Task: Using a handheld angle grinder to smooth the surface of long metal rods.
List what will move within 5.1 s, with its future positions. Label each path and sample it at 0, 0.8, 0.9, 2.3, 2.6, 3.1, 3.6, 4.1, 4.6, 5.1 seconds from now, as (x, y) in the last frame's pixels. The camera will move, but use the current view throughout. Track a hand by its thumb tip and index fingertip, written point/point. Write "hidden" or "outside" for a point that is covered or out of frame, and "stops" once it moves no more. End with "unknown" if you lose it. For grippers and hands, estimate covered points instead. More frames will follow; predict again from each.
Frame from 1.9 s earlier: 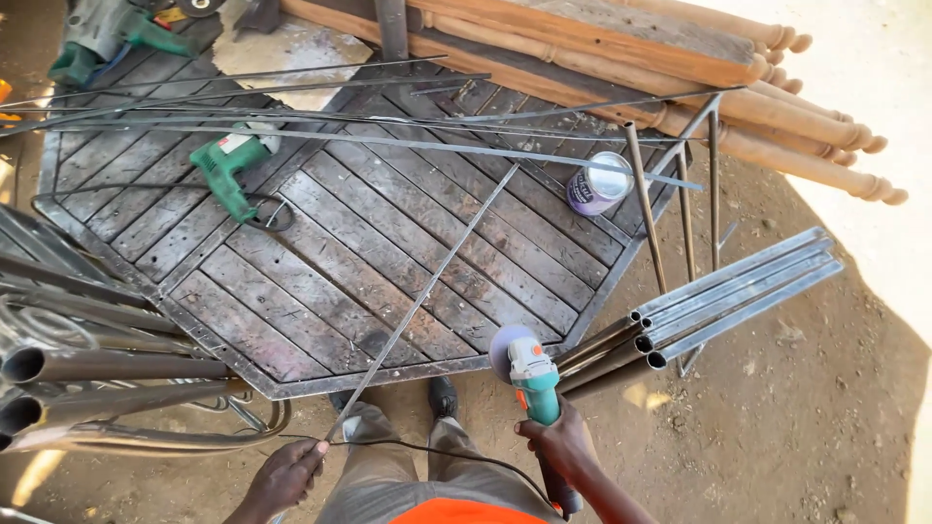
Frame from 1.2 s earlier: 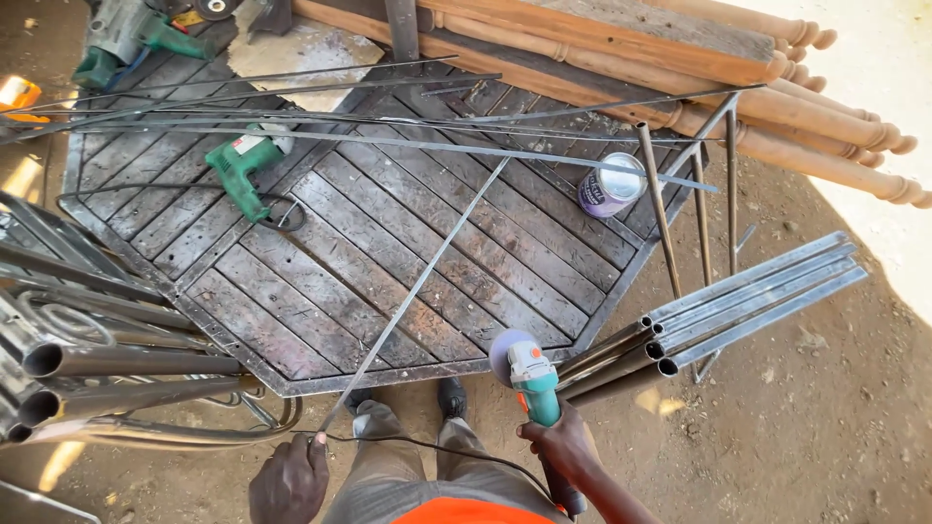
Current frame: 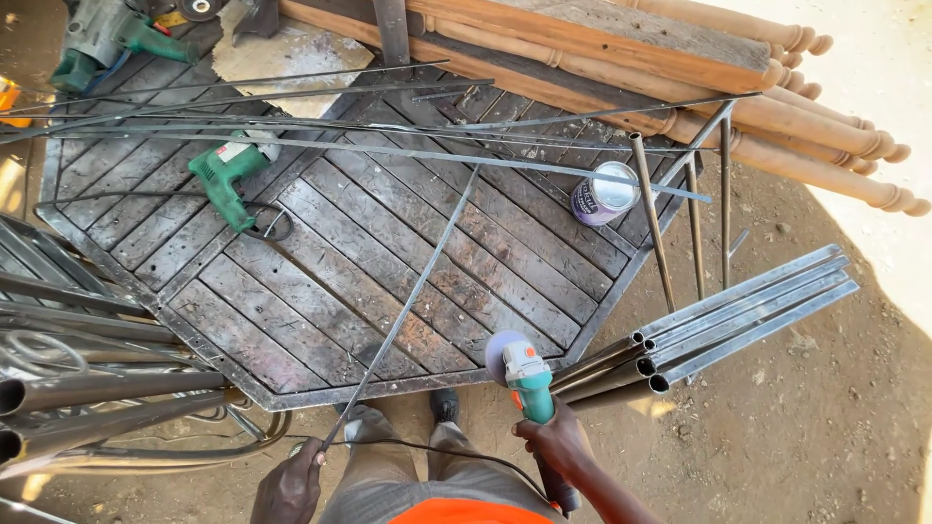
teal angle grinder: (536, 403) (541, 406) (541, 406) (486, 409) (461, 434) (483, 411) (507, 339) (471, 366) (421, 425) outside
long flat metal rod: (399, 320) (433, 306) (432, 309) (366, 368) (350, 382) (331, 427) (364, 427) (355, 452) (339, 481) (319, 499)
left hand: (319, 458)/(322, 452) (379, 359)/(382, 348) (384, 356)/(388, 332) (210, 499)/(202, 484) (223, 490)/(222, 490) outside outside outside outside outside
right hand: (514, 428)/(527, 414) (516, 431)/(530, 415) (517, 433)/(530, 416) (463, 436)/(478, 433) (433, 462)/(451, 454) (458, 440)/(478, 430) (495, 366)/(517, 345) (472, 396)/(484, 358) (425, 461)/(435, 424) outside/(376, 520)

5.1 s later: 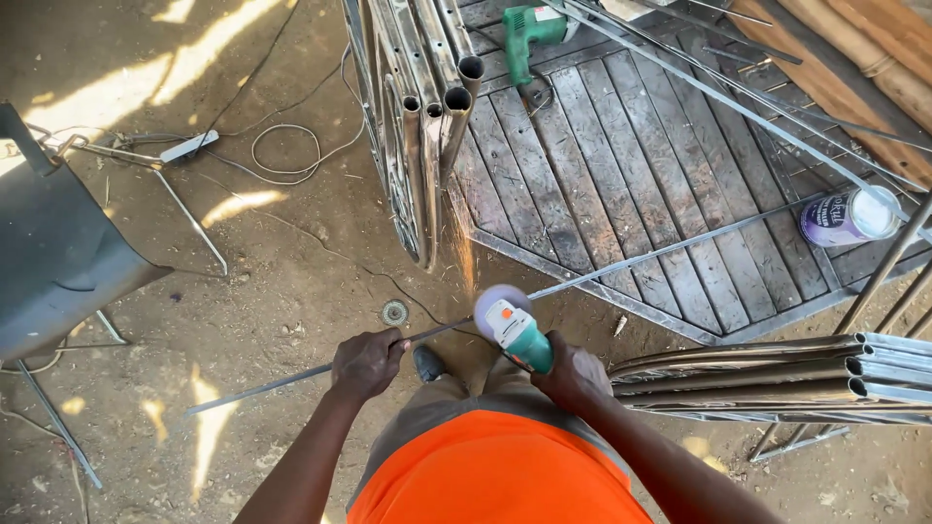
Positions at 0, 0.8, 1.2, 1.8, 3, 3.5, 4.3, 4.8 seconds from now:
teal angle grinder: (532, 348) (577, 325) (524, 330) (546, 313) (542, 299) (551, 300) (610, 314) (623, 302)
long flat metal rod: (513, 306) (517, 301) (532, 296) (490, 301) (492, 307) (497, 308) (508, 300) (509, 297)
left hand: (402, 342)/(398, 356) (412, 341)/(406, 353) (414, 339)/(405, 350) (409, 334)/(401, 345) (411, 345)/(402, 352) (413, 346)/(402, 355) (411, 332)/(406, 339) (411, 327)/(406, 339)
right hand: (532, 376)/(545, 349) (573, 354)/(588, 331) (523, 359)/(539, 330) (544, 348)/(561, 313) (544, 335)/(561, 303) (551, 335)/(569, 304) (601, 342)/(620, 322) (610, 330)/(633, 317)

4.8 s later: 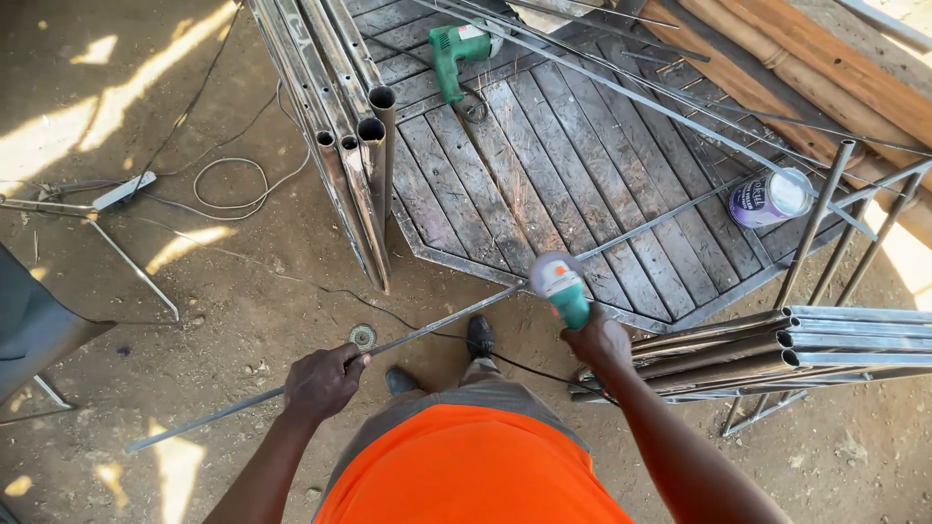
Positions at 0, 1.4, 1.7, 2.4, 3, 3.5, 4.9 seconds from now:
teal angle grinder: (571, 306) (520, 327) (593, 285) (575, 296) (596, 284) (648, 257) (565, 293)
long flat metal rod: (459, 314) (461, 323) (466, 323) (468, 317) (470, 317) (485, 324) (468, 330)
left hand: (362, 357)/(359, 370) (375, 367)/(366, 379) (378, 369)/(367, 383) (378, 363)/(367, 376) (378, 369)/(367, 380) (381, 387)/(371, 397) (382, 386)/(372, 395)
right hand: (561, 335)/(583, 319) (528, 350)/(538, 321) (587, 308)/(607, 293) (573, 320)/(593, 298) (595, 311)/(613, 286) (636, 286)/(659, 274) (565, 330)/(582, 321)

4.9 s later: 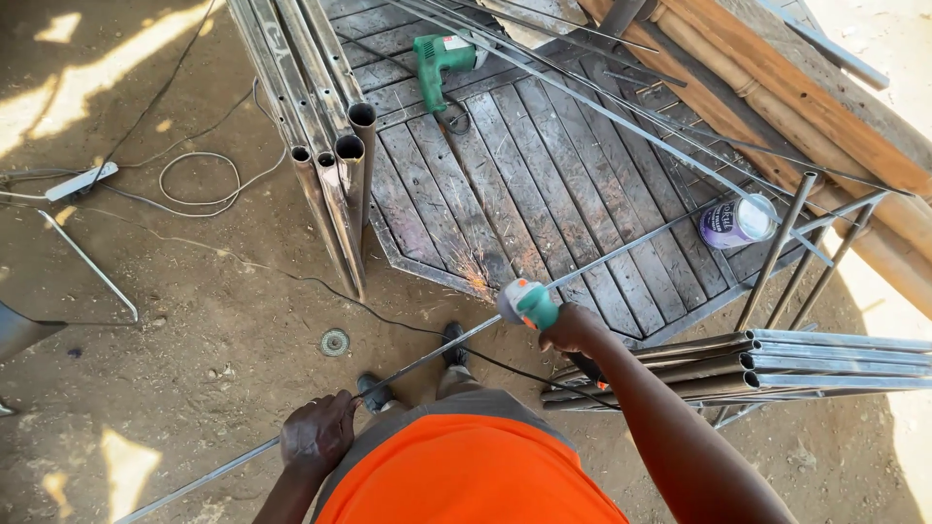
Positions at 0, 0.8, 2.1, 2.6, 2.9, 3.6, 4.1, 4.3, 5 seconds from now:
teal angle grinder: (542, 313) (523, 322) (534, 347) (556, 333) (556, 314) (526, 319) (515, 324) (486, 350) (455, 388)
long flat metal rod: (444, 346) (440, 355) (434, 354) (438, 357) (435, 359) (436, 367) (430, 371) stops
left hand: (354, 404)/(344, 413) (354, 405)/(345, 412) (350, 395)/(337, 411) (353, 404)/(342, 414) (353, 410)/(345, 415) (350, 427)/(348, 419) (352, 413)/(347, 421) stops
right hand: (540, 350)/(557, 341) (523, 358)/(538, 333) (527, 376)/(546, 350) (544, 364)/(570, 346) (553, 352)/(560, 345) (533, 361)/(546, 342) (518, 364)/(532, 336) (491, 391)/(501, 349) (455, 425)/(472, 385)

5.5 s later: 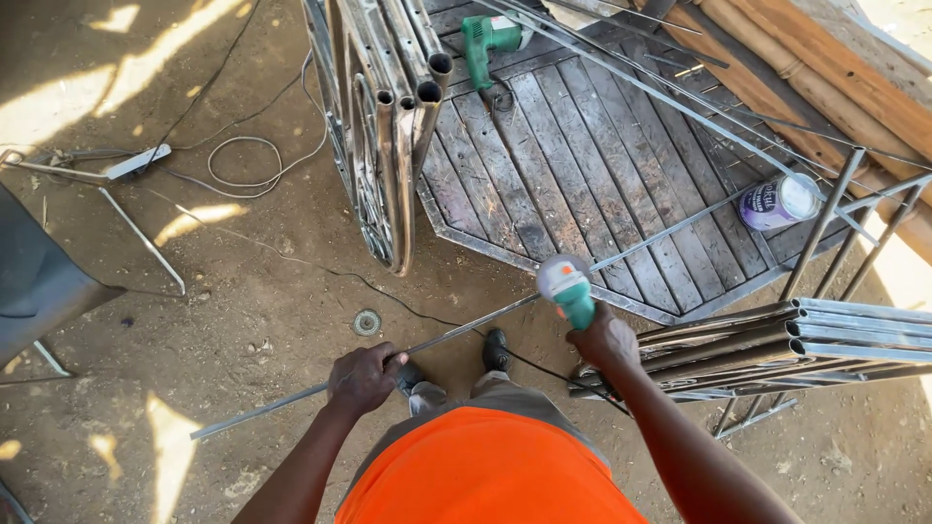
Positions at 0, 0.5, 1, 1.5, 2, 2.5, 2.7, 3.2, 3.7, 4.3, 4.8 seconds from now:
teal angle grinder: (577, 306) (551, 316) (671, 269) (671, 261) (660, 259) (638, 286) (642, 289) (659, 276) (610, 316) (560, 369) (568, 398)
long flat metal rod: (484, 319) (485, 314) (493, 315) (499, 322) (496, 322) (510, 333) (510, 332) (514, 334) (497, 331) (493, 324) (525, 307)
left hand: (402, 355)/(397, 364) (402, 352)/(389, 368) (398, 361)/(384, 376) (402, 376)/(390, 390) (404, 379)/(391, 393) (417, 406)/(406, 420) (414, 406)/(405, 418) (416, 407)/(407, 419) (410, 386)/(398, 397) (405, 374)/(398, 374) (384, 379)/(381, 361)
right hand: (563, 339)/(585, 313) (553, 343)/(569, 315) (658, 292)/(681, 279) (658, 284)/(679, 271) (653, 283)/(671, 270) (637, 316)/(640, 301) (640, 318)/(644, 312) (647, 307)/(655, 300) (601, 344)/(607, 334) (540, 396)/(552, 382) (541, 426)/(558, 413)

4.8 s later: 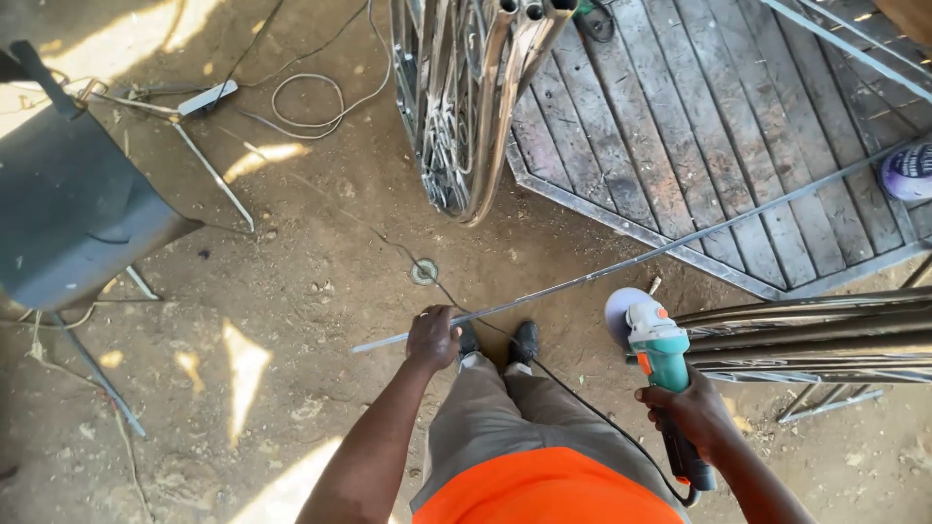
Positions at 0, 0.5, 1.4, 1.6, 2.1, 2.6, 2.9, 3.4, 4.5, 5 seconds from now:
teal angle grinder: (667, 371) (633, 377) (598, 327) (596, 300) (559, 311) (584, 313) (539, 316) (439, 346) (467, 345) (536, 349)
long flat metal rod: (612, 268) (601, 274) (572, 256) (567, 262) (565, 245) (574, 262) (571, 263) (564, 270) (574, 248) (565, 248)
left hand: (455, 330)/(453, 312) (331, 365)/(341, 363) (283, 324)/(287, 325) (282, 333)/(288, 332) (272, 325)/(280, 323) (263, 326)/(271, 326) (266, 329)/(274, 328) (274, 330)/(279, 330) (268, 319)/(273, 320) (254, 291)/(258, 290)
right hand: (635, 397)/(652, 385) (605, 404)/(623, 391) (567, 358)/(596, 340) (569, 334)/(594, 313) (541, 346)/(561, 319) (560, 347)/(580, 323) (521, 354)/(543, 315) (435, 388)/(453, 339) (463, 387)/(482, 344) (518, 385)/(541, 342)

